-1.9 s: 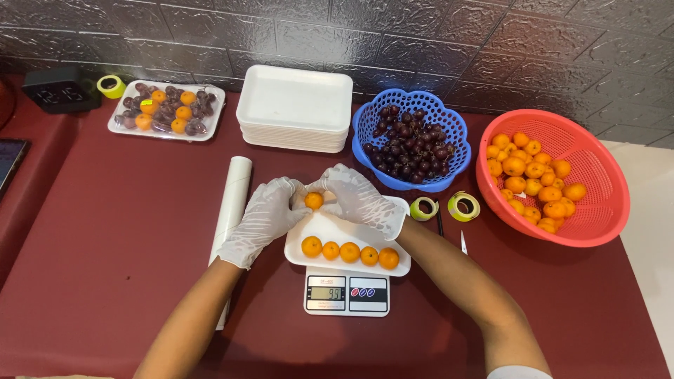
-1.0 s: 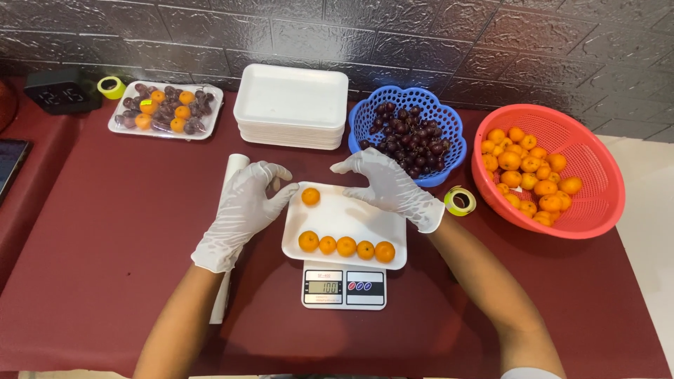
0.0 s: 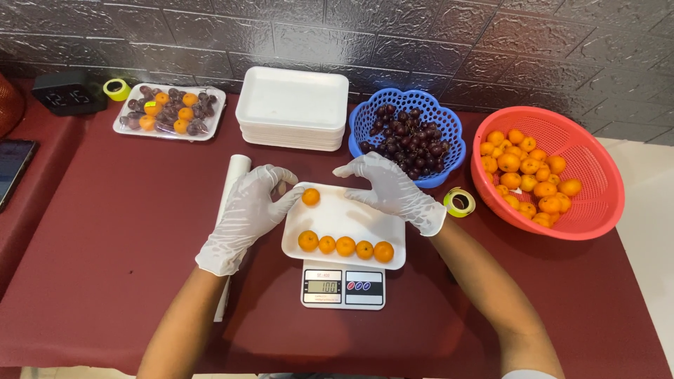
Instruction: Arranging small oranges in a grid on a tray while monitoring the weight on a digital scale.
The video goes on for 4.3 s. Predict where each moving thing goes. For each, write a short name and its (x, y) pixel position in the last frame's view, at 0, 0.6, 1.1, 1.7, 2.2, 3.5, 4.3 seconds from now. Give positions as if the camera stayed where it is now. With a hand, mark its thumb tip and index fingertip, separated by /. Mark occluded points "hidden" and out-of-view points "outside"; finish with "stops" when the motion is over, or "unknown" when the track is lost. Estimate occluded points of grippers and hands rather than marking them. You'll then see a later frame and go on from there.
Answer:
left hand: (303, 194)/(296, 183) (346, 198)/(345, 189) (433, 207)/(432, 199) (506, 190)/(503, 184) (497, 154)/(498, 144) (499, 151)/(498, 133) (495, 145)/(499, 126)
right hand: (344, 197)/(337, 173) (400, 204)/(395, 183) (480, 220)/(479, 199) (553, 206)/(558, 186) (513, 157)/(514, 139) (502, 155)/(511, 133) (503, 150)/(513, 126)

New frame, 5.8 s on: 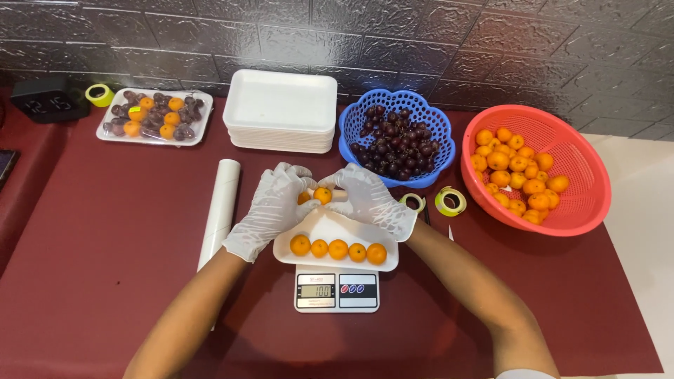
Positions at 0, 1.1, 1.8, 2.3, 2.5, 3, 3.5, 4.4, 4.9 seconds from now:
left hand: (314, 207)/(313, 191) (309, 213)/(308, 195) (313, 207)/(310, 191) (315, 208)/(312, 193) (314, 208)/(312, 193) (324, 204)/(325, 191) (416, 226)/(416, 212) (493, 139)/(486, 126) (498, 109)/(481, 124)
right hand: (326, 212)/(322, 186) (324, 214)/(322, 192) (339, 209)/(333, 183) (347, 207)/(342, 182) (346, 207)/(341, 183) (357, 206)/(354, 182) (445, 228)/(440, 214) (527, 158)/(518, 146) (510, 141)/(499, 129)

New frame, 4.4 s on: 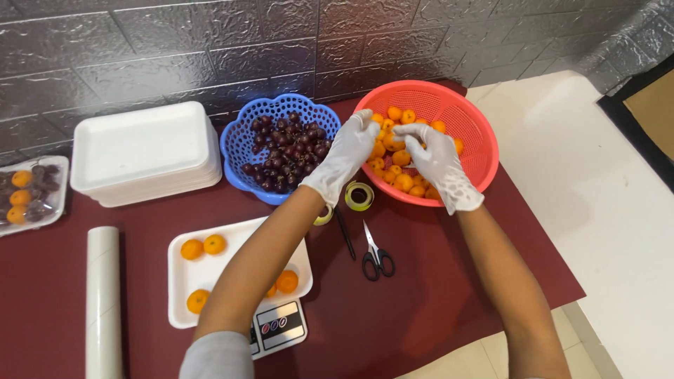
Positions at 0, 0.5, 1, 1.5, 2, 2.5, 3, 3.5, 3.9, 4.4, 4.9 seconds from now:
small orange: hidden hidden hidden (388, 115) (394, 112) (377, 111) (282, 180) (234, 220) (231, 233) (229, 243) (232, 243)
left hand: (378, 125)/(371, 112) (373, 94)/(369, 109) (374, 98)/(369, 111) (372, 96)/(375, 105) (385, 119)/(386, 104) (370, 120)/(368, 101) (282, 194)/(275, 170) (235, 233)/(229, 211) (225, 249)/(224, 232) (217, 241)/(221, 236) (220, 240)/(225, 236)
right hand: (407, 140)/(396, 129) (398, 121)/(387, 111) (393, 125)/(383, 112) (395, 123)/(390, 104) (401, 119)/(399, 96) (384, 118)/(385, 92) (290, 190)/(284, 161) (238, 237)/(226, 205) (236, 248)/(224, 221) (235, 255)/(224, 232) (240, 256)/(229, 232)

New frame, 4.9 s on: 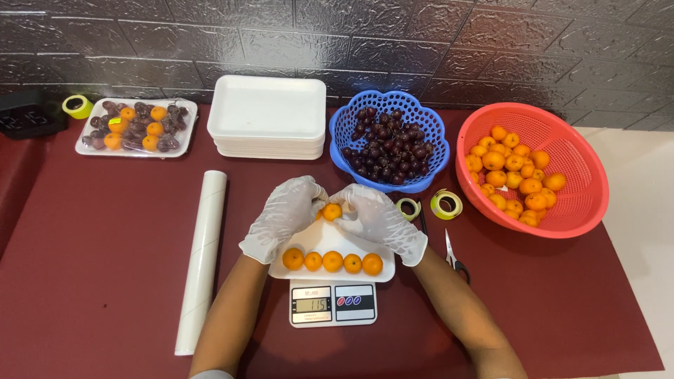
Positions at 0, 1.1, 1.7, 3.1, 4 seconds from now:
left hand: (322, 206)/(325, 204) (322, 203)/(324, 204) (328, 179)/(330, 173) (328, 180)/(332, 174) (457, 214)/(457, 208)
right hand: (337, 225)/(333, 201) (334, 226)/(333, 201) (344, 213)/(340, 190) (346, 213)/(340, 190) (484, 215)/(482, 200)

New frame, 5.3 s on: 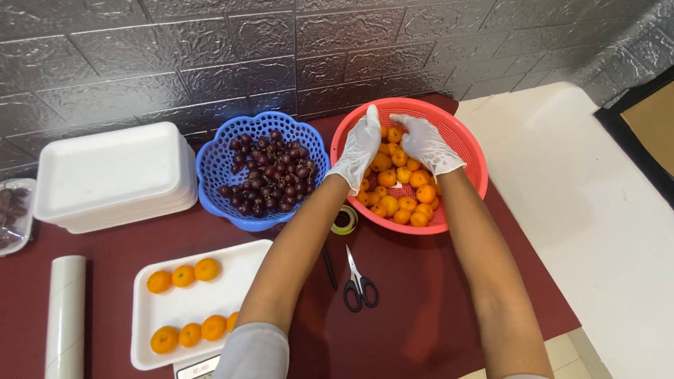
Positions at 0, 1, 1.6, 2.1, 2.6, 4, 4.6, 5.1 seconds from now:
small orange: (394, 134) (387, 122) (363, 127) (273, 179) (213, 238) (228, 259) (231, 263) (231, 264)
left hand: (374, 106)/(373, 119) (373, 107)/(376, 111) (351, 129)/(360, 113) (259, 184)/(265, 169) (215, 261)/(200, 220) (222, 282)/(212, 260) (213, 268)/(220, 260) (213, 268)/(220, 260)
right hand: (405, 134)/(390, 118) (390, 132)/(389, 105) (359, 143)/(360, 110) (270, 178)/(260, 167) (205, 229)/(199, 226) (227, 276)/(217, 251) (231, 284)/(224, 256) (234, 286)/(226, 255)

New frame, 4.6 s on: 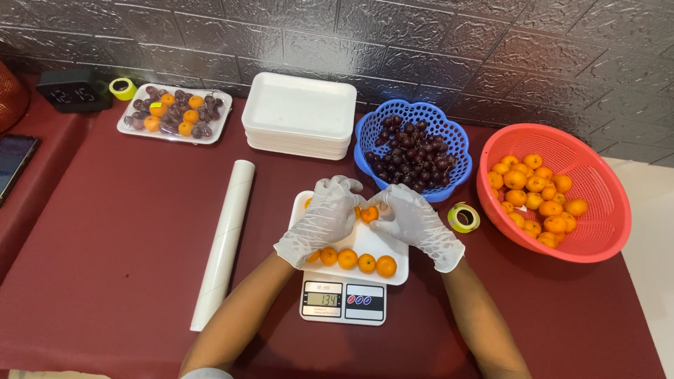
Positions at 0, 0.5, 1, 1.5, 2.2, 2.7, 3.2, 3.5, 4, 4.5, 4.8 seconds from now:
small orange: hidden hidden hidden hidden hidden (546, 161) (546, 161) (546, 161) (555, 161) (555, 151) (553, 152)
left hand: (350, 212)/(357, 209) (350, 213)/(356, 209) (350, 212)/(356, 209) (374, 207)/(382, 201) (458, 227)/(464, 218) (527, 187)/(540, 178) (569, 131)/(544, 144) (570, 132)/(543, 150) (563, 134)/(537, 150) (550, 127)/(542, 142) (549, 129)/(539, 141)
right hand: (371, 229)/(372, 205) (371, 232)/(372, 205) (371, 231)/(373, 204) (389, 220)/(389, 192) (480, 237)/(482, 219) (586, 193)/(580, 179) (565, 163)/(557, 152) (553, 169)/(543, 158) (548, 170)/(537, 156) (545, 167)/(551, 148) (544, 167)/(550, 151)

